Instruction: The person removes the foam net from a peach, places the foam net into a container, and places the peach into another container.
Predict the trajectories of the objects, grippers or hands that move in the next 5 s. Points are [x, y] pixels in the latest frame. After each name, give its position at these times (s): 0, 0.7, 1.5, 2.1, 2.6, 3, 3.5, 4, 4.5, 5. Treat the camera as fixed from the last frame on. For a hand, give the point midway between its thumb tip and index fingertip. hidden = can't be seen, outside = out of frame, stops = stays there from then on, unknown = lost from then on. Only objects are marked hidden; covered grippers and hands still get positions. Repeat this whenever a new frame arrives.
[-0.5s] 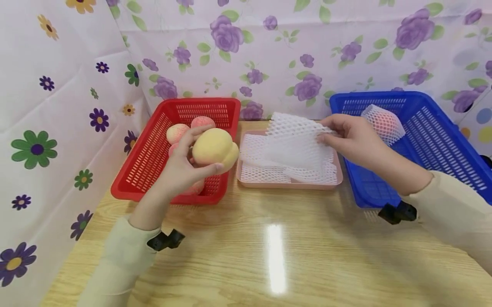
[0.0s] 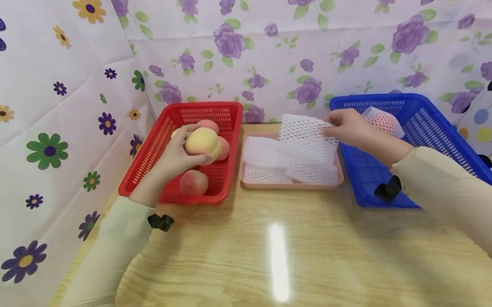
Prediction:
yellow peach with red blush: [203, 146] [208, 157] [213, 162] [214, 167] stops
white foam net: [307, 140] [308, 148] [307, 153] [309, 152] [308, 153] [308, 155] [309, 153] stops
left hand: [206, 141] [210, 152] [218, 155] [217, 158] [217, 159] [217, 158] [214, 153] [230, 133] [278, 134] [321, 146]
right hand: [315, 131] [317, 137] [313, 146] [312, 145] [302, 154] [301, 162] [301, 152] [312, 138] [335, 114] [356, 103]

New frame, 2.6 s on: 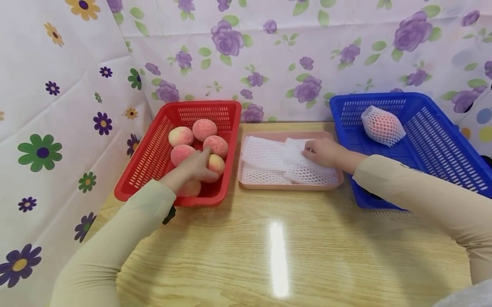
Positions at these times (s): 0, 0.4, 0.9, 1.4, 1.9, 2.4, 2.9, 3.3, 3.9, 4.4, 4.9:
white foam net: [383, 126] [383, 126] [383, 126] [383, 126] [383, 126] [383, 126] [381, 127] [379, 125] [377, 127] [374, 128] [374, 131]
left hand: [215, 159] [215, 158] [212, 153] [228, 133] [276, 134] [321, 146] [343, 165] [347, 172] stops
right hand: [301, 155] [300, 162] [301, 152] [312, 138] [335, 114] [357, 102] [373, 105] [377, 113] [375, 126] stops

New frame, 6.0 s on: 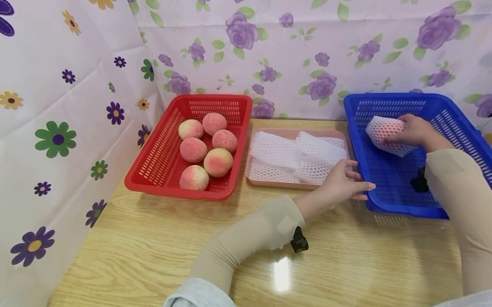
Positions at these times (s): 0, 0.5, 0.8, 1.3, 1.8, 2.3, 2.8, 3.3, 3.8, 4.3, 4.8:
pink peach: [391, 135] [398, 133] [400, 131] [404, 129] [404, 131] [401, 133] [392, 141] [377, 152] [356, 166] [333, 172] [315, 174]
white foam net: [391, 136] [397, 134] [399, 132] [404, 130] [404, 131] [400, 134] [392, 142] [376, 153] [356, 166] [334, 172] [315, 174]
left hand: [361, 174] [360, 174] [361, 173] [361, 173] [360, 174] [351, 167] [346, 153] [345, 155] [339, 167] [318, 174] [301, 173]
right hand: [386, 131] [392, 128] [395, 126] [399, 123] [398, 124] [396, 128] [387, 135] [369, 145] [347, 157] [331, 162] [315, 172]

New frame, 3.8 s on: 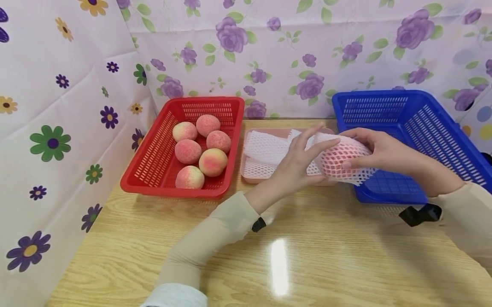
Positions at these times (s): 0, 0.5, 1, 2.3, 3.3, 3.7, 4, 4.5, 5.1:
pink peach: [344, 159] [322, 165] [305, 168] [303, 170] [301, 174] [298, 177] [296, 177] [288, 176] [285, 176]
white foam net: [344, 159] [323, 165] [305, 168] [302, 170] [303, 175] stops
left hand: [328, 161] [309, 168] [292, 168] [273, 158] [273, 172] [277, 176] stops
right hand: [335, 151] [320, 157] [306, 167] [301, 170] [301, 173] [299, 174] [298, 175] [301, 175] [304, 173]

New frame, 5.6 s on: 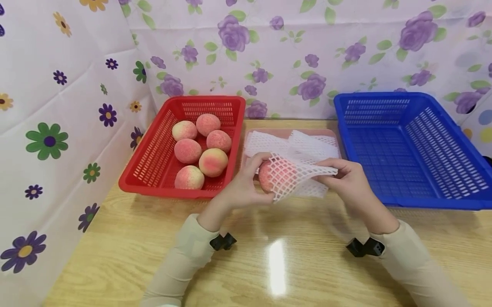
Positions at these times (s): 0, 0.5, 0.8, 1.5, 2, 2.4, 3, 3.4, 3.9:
pink peach: [278, 176] [249, 160] [222, 150] [171, 138] [161, 144] [167, 154] [168, 164] [170, 165] [172, 166]
white foam net: [298, 177] [297, 158] [301, 146] [296, 121] [294, 125] [291, 135] [291, 142] [291, 145] [292, 141]
left hand: [271, 176] [248, 160] [222, 149] [172, 134] [163, 139] [168, 150] [172, 159] stops
right hand: [309, 172] [315, 152] [314, 139] [303, 115] [304, 121] [297, 131] [296, 141] [294, 144] [298, 139]

